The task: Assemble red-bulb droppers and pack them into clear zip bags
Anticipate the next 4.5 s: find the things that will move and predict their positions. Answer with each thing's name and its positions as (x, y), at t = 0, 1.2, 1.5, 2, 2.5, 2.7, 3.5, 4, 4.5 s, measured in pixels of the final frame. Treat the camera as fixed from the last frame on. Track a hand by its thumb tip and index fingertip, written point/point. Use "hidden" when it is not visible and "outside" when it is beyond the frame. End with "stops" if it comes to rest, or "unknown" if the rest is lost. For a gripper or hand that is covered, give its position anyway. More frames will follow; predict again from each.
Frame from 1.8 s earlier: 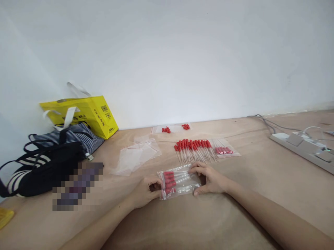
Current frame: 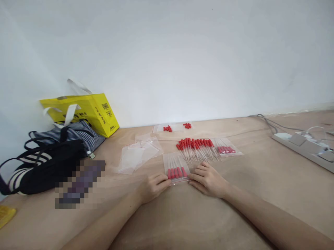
clear zip bag of droppers: (176, 169) (172, 165) (170, 165) (171, 164) (175, 164) (171, 164) (173, 165) (223, 146) (226, 146)
left hand: (168, 184)/(172, 185) (165, 178)/(168, 179) (174, 179)/(176, 178) (173, 175)/(174, 176) (151, 172)/(154, 173) (161, 181)/(162, 170) (163, 174)/(163, 170) (144, 163)/(139, 156) (141, 167)/(147, 167)
right hand: (190, 182)/(189, 180) (188, 174)/(188, 177) (186, 175)/(186, 179) (187, 175)/(184, 178) (192, 169)/(189, 172) (186, 172)/(186, 173) (189, 168)/(185, 171) (235, 148)/(233, 149) (217, 155)/(216, 155)

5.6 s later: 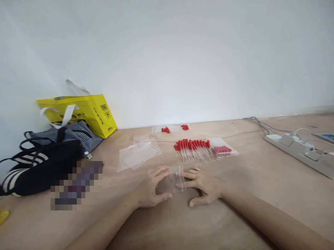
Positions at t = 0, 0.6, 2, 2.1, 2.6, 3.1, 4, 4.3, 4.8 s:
red-bulb dropper: hidden (195, 148) (175, 179) (173, 181) (176, 180) stops
red-bulb dropper: hidden hidden hidden hidden hidden (190, 147) (189, 164) (175, 176) (176, 177)
left hand: (170, 195)/(173, 173) (175, 193)/(175, 169) (177, 189)/(173, 164) (176, 188)/(173, 164) (167, 188)/(173, 174) stops
right hand: (191, 207)/(177, 188) (191, 142)/(192, 143) (183, 179)/(184, 176) (184, 180)/(185, 178) (191, 164)/(188, 166) (185, 140)/(185, 141) (197, 158)/(197, 160) (187, 172)/(185, 173) (185, 140)/(184, 140)

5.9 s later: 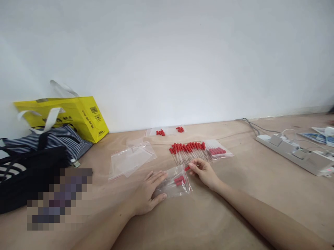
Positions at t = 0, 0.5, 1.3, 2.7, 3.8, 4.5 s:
red-bulb dropper: (182, 172) (173, 179) (173, 182) stops
red-bulb dropper: hidden hidden (180, 151) (173, 179) stops
red-bulb dropper: hidden hidden hidden hidden (196, 162) (184, 169)
right hand: (190, 165)/(192, 166) (180, 174)/(181, 175) (178, 142)/(179, 143) (185, 169)/(185, 171) (204, 150)/(205, 152) (193, 160)/(195, 162)

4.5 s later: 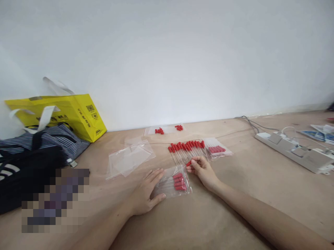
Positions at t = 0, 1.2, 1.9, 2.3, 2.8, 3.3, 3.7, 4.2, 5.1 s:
clear zip bag: (171, 182) (166, 182) (165, 170) (163, 168) (163, 169) (163, 171) (163, 169) (162, 167) (160, 168)
left hand: (164, 195)/(167, 172) (152, 179)/(155, 164) (159, 187)/(161, 173) (156, 179)/(157, 182) (157, 179)/(157, 182) (155, 188)/(156, 180) (153, 183)/(157, 182) (149, 179)/(155, 178) (161, 180)/(165, 180)
right hand: (192, 160)/(194, 161) (182, 185)/(179, 180) (178, 188)/(173, 181) (164, 182)/(165, 176) (161, 179)/(164, 177) (177, 185)/(175, 175) (176, 178)/(176, 178) (177, 176)/(175, 177) (174, 179)/(173, 180)

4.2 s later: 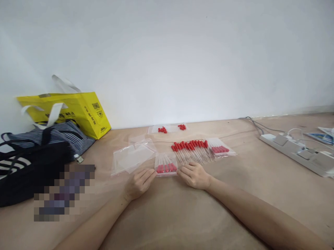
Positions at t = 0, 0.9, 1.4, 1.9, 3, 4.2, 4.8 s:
clear zip bag: (166, 165) (164, 166) (164, 168) (165, 168) (217, 145) (222, 146) (222, 146)
clear zip bag: hidden hidden (128, 160) (128, 160) (127, 159) (164, 182) (173, 185)
red-bulb dropper: hidden hidden hidden hidden hidden (207, 140) (196, 164)
left hand: (152, 176)/(158, 175) (164, 177)/(168, 178) (153, 180)/(152, 183) (162, 181)/(164, 182) (147, 169)/(147, 162) (149, 194)/(165, 190) (175, 199)/(176, 170)
right hand: (180, 174)/(178, 175) (177, 177)/(176, 178) (181, 176)/(178, 178) (174, 169)/(174, 162) (223, 145)/(221, 144) (206, 135)/(207, 134) (205, 155)/(205, 153)

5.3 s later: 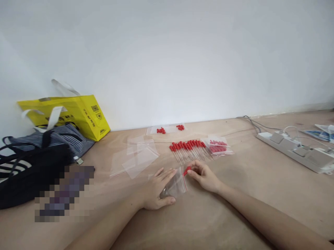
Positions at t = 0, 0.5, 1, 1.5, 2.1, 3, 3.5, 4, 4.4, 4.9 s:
clear zip bag: (170, 184) (176, 187) (175, 189) (174, 188) (174, 187) (174, 186) stops
red-bulb dropper: (182, 176) (179, 188) (173, 190) stops
red-bulb dropper: hidden hidden hidden (177, 151) (200, 159) (172, 187) stops
red-bulb dropper: hidden hidden (172, 154) (172, 154) (172, 154) (172, 154) (164, 157) (192, 159) (194, 163) (177, 177)
left hand: (175, 201)/(178, 171) (172, 200)/(175, 177) (169, 204)/(174, 184) (168, 205)/(174, 184) (166, 203)/(171, 180) (166, 201)/(170, 178) (167, 201)/(171, 179) (165, 201)/(170, 178) (165, 200)/(169, 174) (165, 200)/(169, 173)
right hand: (188, 171)/(188, 170) (187, 183)/(186, 182) (187, 173)/(188, 175) (171, 144)/(173, 144) (206, 146)/(207, 148) (185, 186)/(185, 190) (165, 157)/(166, 150) (192, 150)/(189, 141) (196, 160)/(200, 158) (184, 173)/(184, 174)

